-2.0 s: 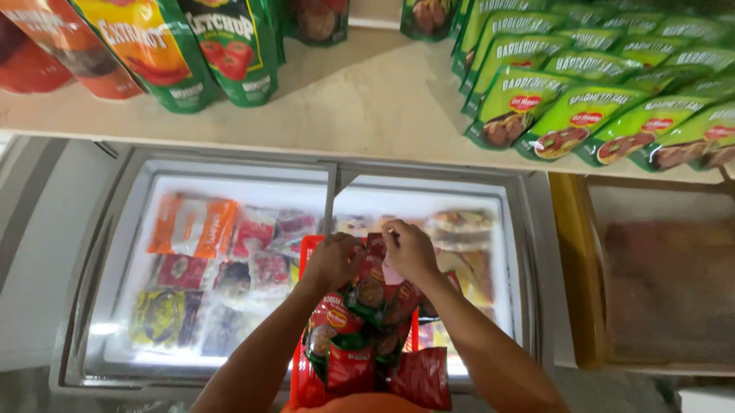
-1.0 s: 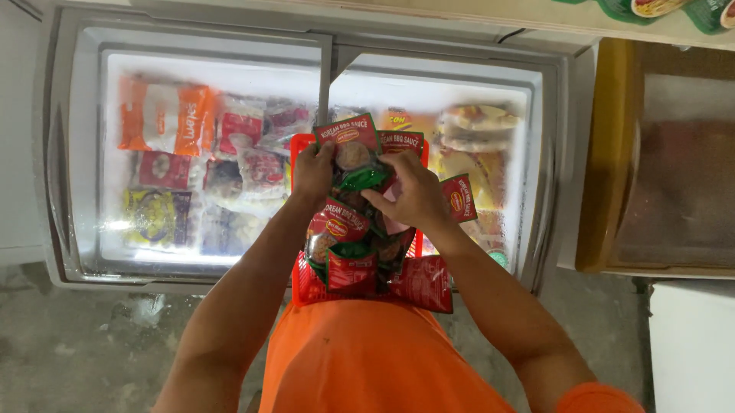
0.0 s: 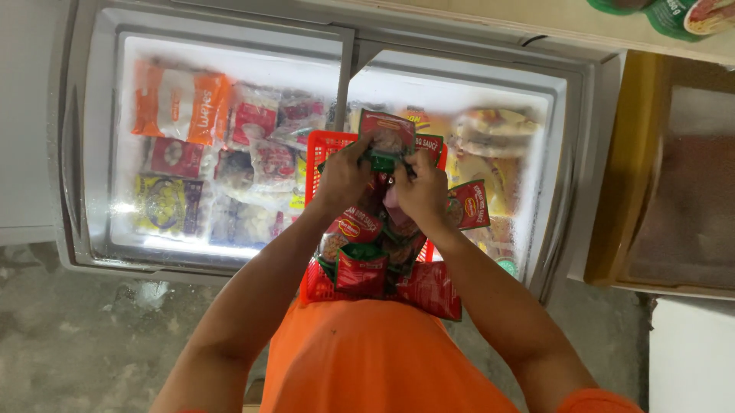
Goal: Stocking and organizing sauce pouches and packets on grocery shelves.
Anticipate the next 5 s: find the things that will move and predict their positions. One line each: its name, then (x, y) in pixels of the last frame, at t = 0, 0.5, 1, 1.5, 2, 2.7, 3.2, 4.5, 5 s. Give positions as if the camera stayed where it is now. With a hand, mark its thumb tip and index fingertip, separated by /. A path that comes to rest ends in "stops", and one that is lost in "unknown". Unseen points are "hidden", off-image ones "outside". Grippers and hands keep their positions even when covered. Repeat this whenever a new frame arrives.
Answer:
red Korean BBQ sauce pouch: (386, 139) (386, 140) (392, 137) (369, 145) (372, 148) (388, 131) (416, 77) outside outside
small pink cloth: (394, 203) (397, 214) (400, 224) (380, 212) (422, 155) (437, 131) hidden hidden hidden
left hand: (364, 156)/(370, 130) (355, 153)/(347, 130) (369, 164)/(379, 150) (344, 143)/(359, 143) (338, 139)/(359, 132) (343, 117)/(374, 116) (389, 111)/(393, 82) outside outside
right hand: (399, 165)/(408, 162) (382, 173)/(393, 165) (396, 178)/(401, 175) (366, 174)/(377, 175) (437, 130)/(432, 127) (418, 118)/(423, 119) (465, 29)/(479, 16) outside outside

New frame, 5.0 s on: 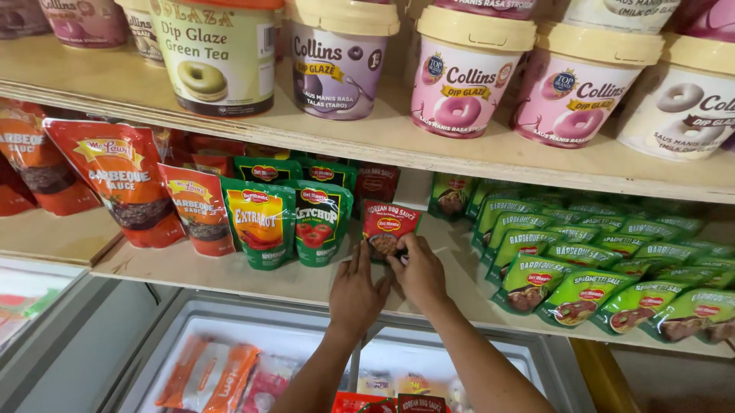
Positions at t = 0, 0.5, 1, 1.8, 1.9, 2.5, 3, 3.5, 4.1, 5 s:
red Korean BBQ sauce pouch: (388, 231) (378, 208) (373, 202) (371, 204) (372, 201) (370, 208) (371, 204) (371, 201) stops
small pink cloth: hidden hidden (374, 249) (378, 252) (379, 251) (378, 250) (377, 250) (380, 249) (382, 248) (401, 258)
left hand: (389, 278)/(360, 241) (388, 279)/(371, 250) (387, 279)/(374, 255) (387, 280)/(377, 260) (387, 280)/(377, 261) (387, 282)/(377, 264) (388, 281)/(378, 264) (388, 279)/(378, 262) (389, 279)/(379, 262) (385, 284)/(382, 267)
right hand: (388, 259)/(402, 246) (380, 230)/(392, 215) (375, 225)/(387, 215) (370, 226)/(381, 223) (368, 224)/(380, 222) (375, 230)/(389, 227) (377, 213)/(389, 216) (384, 224)/(387, 219) (386, 225)/(392, 221) (397, 256)/(403, 244)

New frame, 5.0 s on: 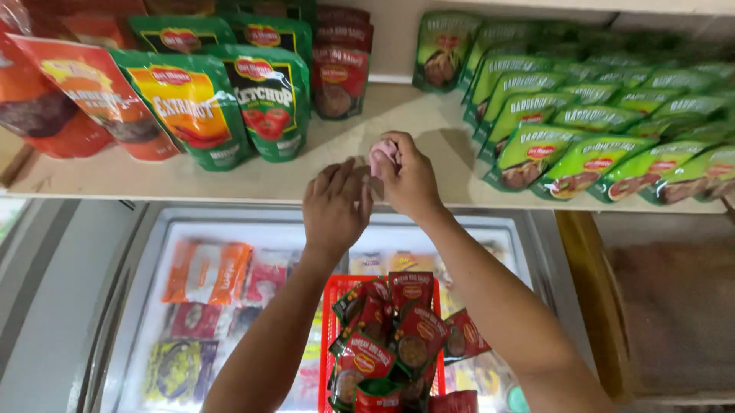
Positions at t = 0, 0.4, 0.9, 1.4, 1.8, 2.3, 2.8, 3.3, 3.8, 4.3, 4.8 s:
red Korean BBQ sauce pouch: (411, 291) (411, 291) (399, 293) (381, 286) (369, 288) (364, 286) (358, 286) (373, 275) (372, 276) (363, 283) (362, 286)
small pink cloth: (384, 157) (409, 253) (408, 262) (408, 269) hidden hidden hidden (383, 327) (392, 330) (408, 312) (422, 287)
left hand: (365, 190)/(360, 171) (368, 265)/(370, 257) (391, 308)/(381, 306) (369, 288)/(378, 282) (359, 284)/(380, 293) (364, 288)/(371, 288) (341, 264)/(366, 268) (356, 266)/(379, 268) (364, 272)/(374, 269) (363, 277)/(372, 274) (363, 281)/(369, 279)
right hand: (378, 155)/(384, 140) (401, 246)/(398, 239) (411, 280)/(409, 272) (395, 254)/(393, 256) (364, 317)/(351, 301) (379, 307)/(384, 292) (371, 309)/(374, 296) (379, 303)/(374, 297) (393, 297)/(381, 311) (395, 300)/(394, 308) (409, 294)/(406, 272)

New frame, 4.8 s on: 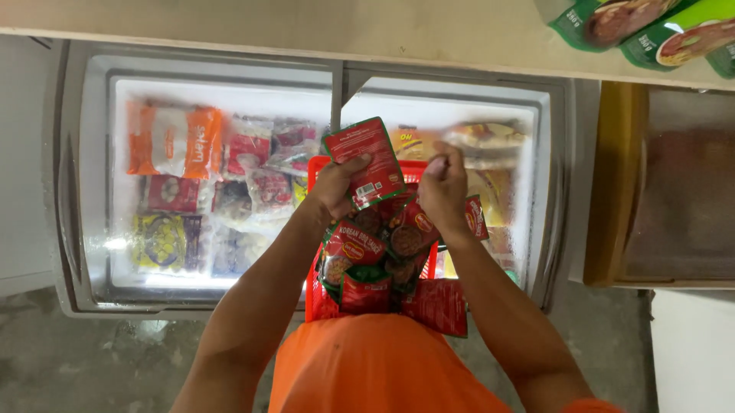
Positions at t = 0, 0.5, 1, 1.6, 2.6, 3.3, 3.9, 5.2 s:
red Korean BBQ sauce pouch: (364, 163) (383, 194) (363, 167) (403, 180) (532, 43) outside outside outside
small pink cloth: (436, 169) (431, 187) (425, 207) (390, 227) hidden (438, 15) outside outside
left hand: (366, 157)/(374, 155) (363, 157)/(390, 164) (343, 139)/(371, 142) (387, 141)/(376, 140) outside/(389, 9) outside (394, 2)/outside outside
right hand: (420, 176)/(420, 150) (404, 162)/(401, 138) (408, 200)/(413, 199) (404, 197)/(395, 218) (451, 102)/(455, 90) outside outside outside

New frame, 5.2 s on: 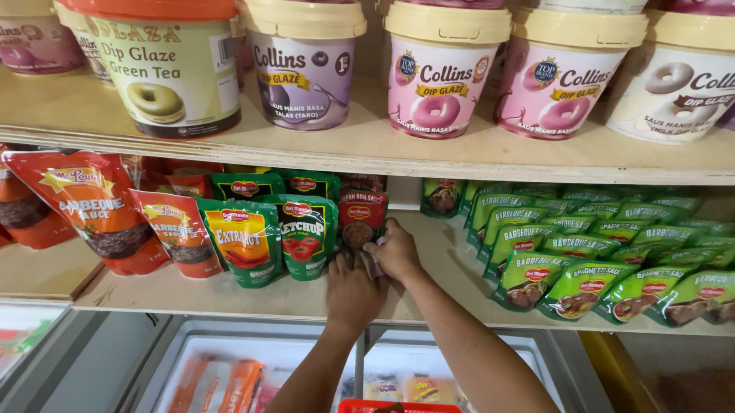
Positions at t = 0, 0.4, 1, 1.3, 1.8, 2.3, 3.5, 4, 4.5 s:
red Korean BBQ sauce pouch: hidden hidden hidden hidden outside (386, 412) outside outside outside
small pink cloth: (380, 252) (381, 245) (390, 266) (410, 315) (435, 386) outside (416, 410) (410, 402) (403, 395)
left hand: (382, 274)/(357, 254) (382, 275)/(356, 253) (381, 282)/(365, 262) (388, 327)/(391, 313) (381, 395)/(377, 384) outside/(380, 407) (370, 398)/(380, 401) (390, 399)/(405, 386) (381, 377)/(412, 390)
right hand: (366, 247)/(381, 232) (365, 247)/(379, 235) (379, 257)/(394, 263) (407, 295)/(413, 299) (429, 365)/(429, 357) (431, 403)/(430, 398) outside (373, 404)/(372, 369) (402, 397)/(403, 389)

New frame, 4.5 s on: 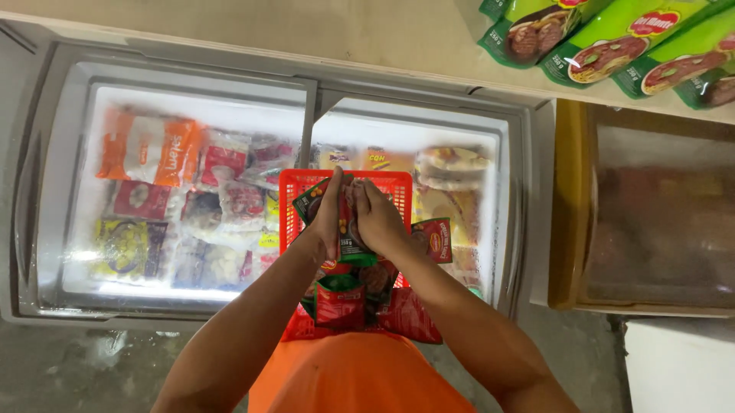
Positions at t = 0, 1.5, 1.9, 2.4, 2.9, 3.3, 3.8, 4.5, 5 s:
red Korean BBQ sauce pouch: (353, 224) (356, 172) (360, 197) (371, 189) (390, 181) (397, 157) (381, 46) outside outside
small pink cloth: (359, 187) (414, 175) (378, 175) (390, 172) (406, 142) (423, 110) (456, 49) outside outside
left hand: (336, 168)/(370, 182) (357, 168)/(367, 155) (324, 157)/(372, 174) (328, 151)/(386, 155) (365, 160)/(357, 148) (356, 126)/(365, 121) (330, 0)/outside outside (319, 14)/outside
right hand: (357, 189)/(360, 181) (410, 179)/(415, 164) (366, 190)/(357, 170) (371, 179)/(391, 162) (418, 177)/(402, 153) (436, 143)/(421, 126) (431, 37)/(435, 10) outside outside

